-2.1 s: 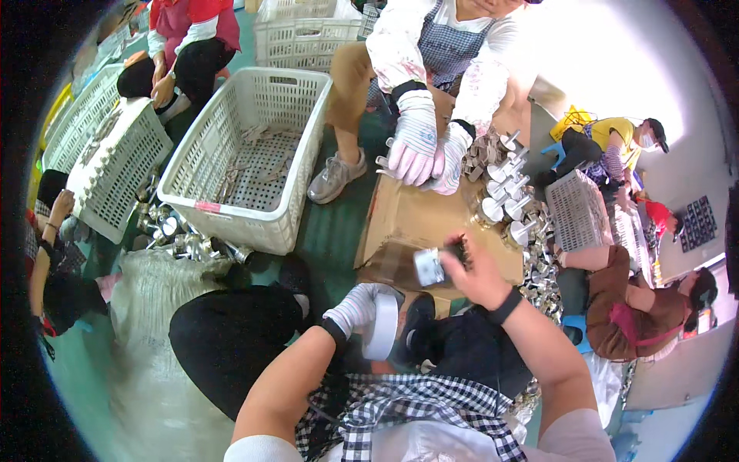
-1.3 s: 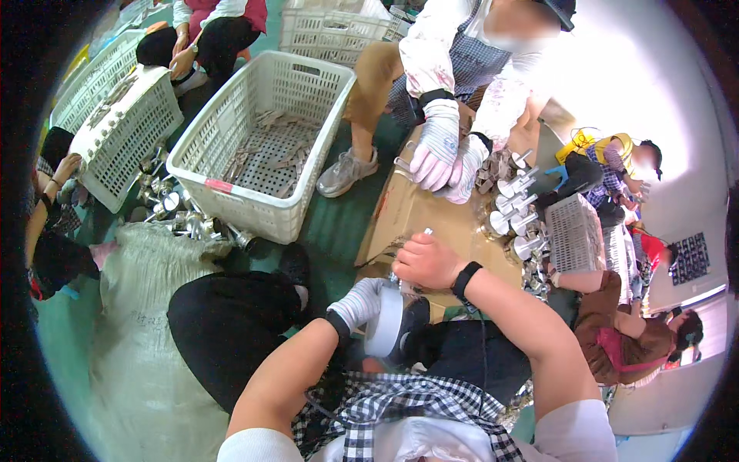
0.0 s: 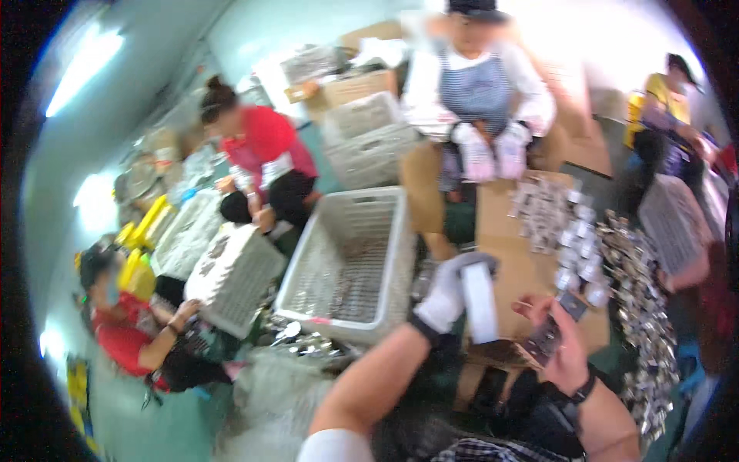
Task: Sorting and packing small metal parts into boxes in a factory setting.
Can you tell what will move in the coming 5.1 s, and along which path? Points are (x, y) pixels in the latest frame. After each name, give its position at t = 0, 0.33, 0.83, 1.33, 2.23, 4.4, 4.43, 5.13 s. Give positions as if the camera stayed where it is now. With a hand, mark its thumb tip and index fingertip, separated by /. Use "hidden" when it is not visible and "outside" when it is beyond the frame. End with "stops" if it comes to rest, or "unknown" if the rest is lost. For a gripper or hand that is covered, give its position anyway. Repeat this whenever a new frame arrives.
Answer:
white tape roll: (479, 303) (510, 284) (513, 278) (506, 286) (504, 289) (494, 290) stops
serrated metal tape cutter: (551, 330) (523, 326) (512, 322) (502, 320) (503, 319) (496, 325) stops
left hand: (476, 266)/(489, 269) (516, 267)/(519, 256) (518, 271)/(521, 258) (505, 266)/(515, 268) (505, 270)/(514, 267) (497, 268)/(508, 270) stops
right hand: (556, 309)/(537, 319) (525, 307)/(517, 309) (512, 303)/(506, 307) (505, 303)/(498, 304) (508, 305)/(501, 305) (500, 309)/(493, 308) stops

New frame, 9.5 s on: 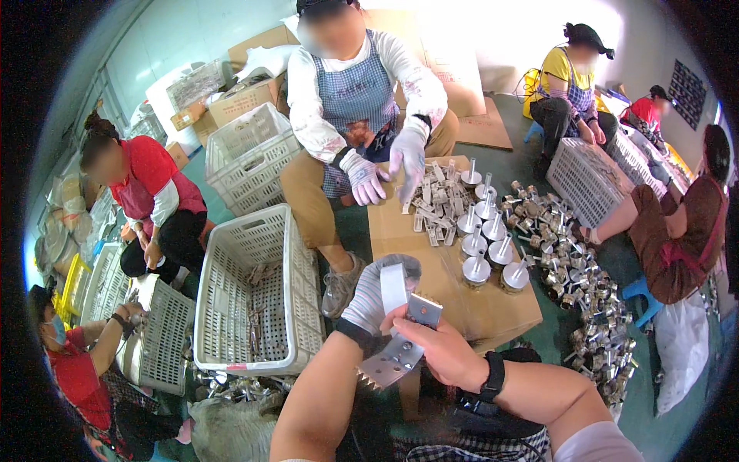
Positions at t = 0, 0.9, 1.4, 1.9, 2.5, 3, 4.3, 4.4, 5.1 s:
white tape roll: (394, 290) (382, 287) (399, 380) (400, 391) (397, 387) (412, 384) (395, 394) stops
serrated metal tape cutter: (403, 343) (405, 351) (414, 439) (412, 442) (409, 431) (422, 432) (444, 375) stops
left hand: (399, 269)/(411, 265) (394, 263)/(401, 258) (392, 356)/(404, 354) (399, 369)/(407, 366) (397, 363)/(410, 365) (411, 366)/(419, 362) (396, 365)/(403, 366) stops
right hand: (401, 327)/(392, 327) (397, 336)/(389, 340) (405, 432)/(399, 431) (403, 431)/(397, 432) (398, 421)/(393, 424) (411, 425)/(407, 425) (443, 356)/(444, 345) stops

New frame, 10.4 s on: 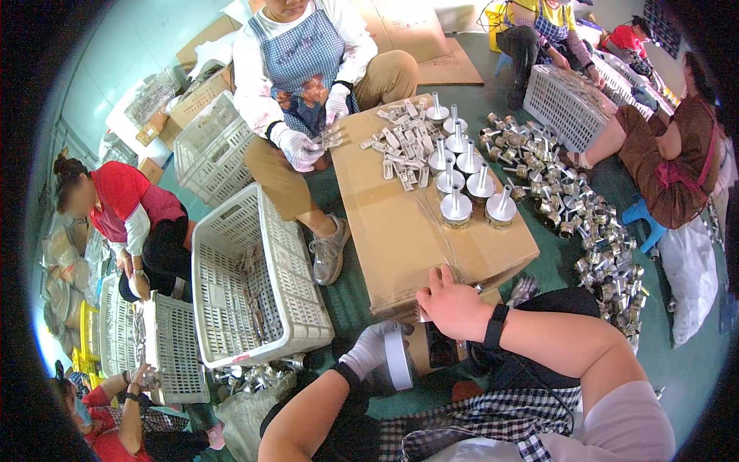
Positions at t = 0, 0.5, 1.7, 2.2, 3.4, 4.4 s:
white tape roll: (398, 360) (399, 361) (403, 355) (420, 322) (429, 307) (400, 356)
serrated metal tape cutter: (442, 326) (443, 326) (436, 331) (457, 337) (451, 324) (417, 392)
left hand: (394, 328)/(405, 330) (395, 328)/(406, 330) (404, 340)/(410, 328) (420, 311)/(423, 302) (435, 307)/(439, 286) (401, 338)/(410, 335)
right hand: (437, 308)/(433, 292) (437, 309)/(434, 291) (441, 307)/(434, 290) (438, 328)/(427, 314) (429, 321)/(418, 307) (407, 391)/(397, 391)

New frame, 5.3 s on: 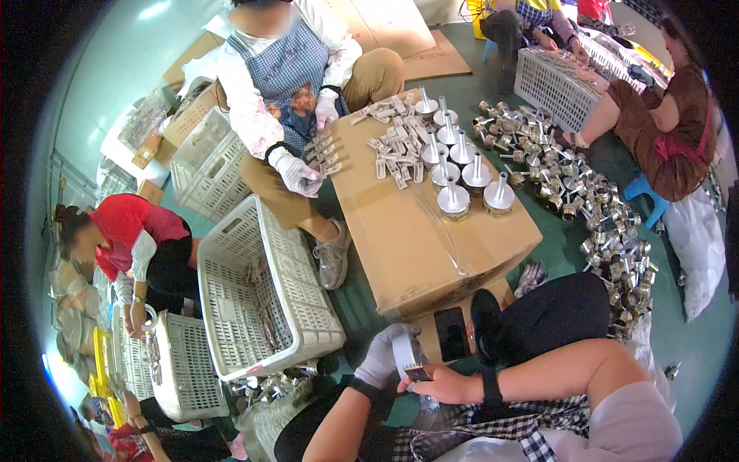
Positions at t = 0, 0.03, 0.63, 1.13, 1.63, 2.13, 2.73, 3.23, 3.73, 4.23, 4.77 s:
white tape roll: (406, 356) (407, 356) (406, 356) (405, 355) (406, 356) (405, 356) (405, 356) (407, 356) (418, 348) (426, 340) (425, 341)
serrated metal tape cutter: (424, 392) (424, 392) (423, 392) (423, 391) (424, 392) (423, 392) (424, 392) (425, 392) (434, 390) (439, 386) (438, 385)
left hand: (404, 334)/(414, 334) (404, 334)/(415, 335) (402, 334)/(414, 333) (403, 334)/(413, 333) (402, 332)/(415, 334) (403, 333)/(413, 334) (403, 335)/(413, 334) (406, 335)/(415, 333) (423, 336)/(428, 326) (435, 332)/(436, 319) (431, 328)/(432, 317)

